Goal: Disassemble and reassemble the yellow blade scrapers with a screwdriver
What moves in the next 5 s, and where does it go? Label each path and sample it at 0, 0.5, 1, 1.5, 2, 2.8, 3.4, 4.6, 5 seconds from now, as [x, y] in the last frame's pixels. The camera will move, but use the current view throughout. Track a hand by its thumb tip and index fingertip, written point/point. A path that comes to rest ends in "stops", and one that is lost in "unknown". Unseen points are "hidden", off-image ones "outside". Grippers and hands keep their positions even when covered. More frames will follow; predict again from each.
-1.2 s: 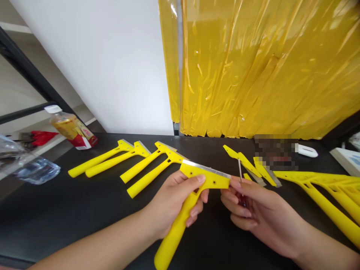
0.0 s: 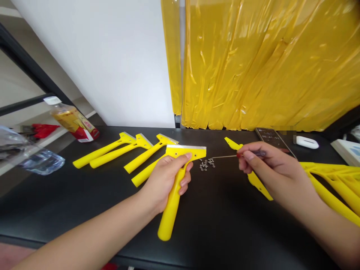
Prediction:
yellow blade scraper: [177, 187] [176, 188] [176, 187] [176, 189] [175, 189] [176, 190] [176, 190] [178, 196] [178, 196]
small screwdriver with dark red handle: [241, 155] [226, 166] [228, 167] [232, 169] [238, 175] [237, 174] [235, 177] [241, 176] [236, 179]
small silver screw: hidden hidden hidden [210, 170] [212, 184] [212, 184] [212, 184] [212, 186] [214, 191]
left hand: [192, 154]/[190, 171] [193, 154]/[188, 170] [193, 154]/[188, 170] [194, 154]/[189, 171] [192, 155]/[190, 172] [193, 155]/[191, 173] [194, 156]/[192, 173] [200, 162]/[195, 174] [201, 162]/[194, 175]
right hand: [242, 153]/[237, 154] [228, 165]/[223, 168] [229, 168]/[225, 169] [230, 170]/[228, 172] [235, 173]/[234, 177] [231, 174]/[231, 179] [230, 176]/[231, 181] [241, 170]/[241, 175] [232, 175]/[234, 180]

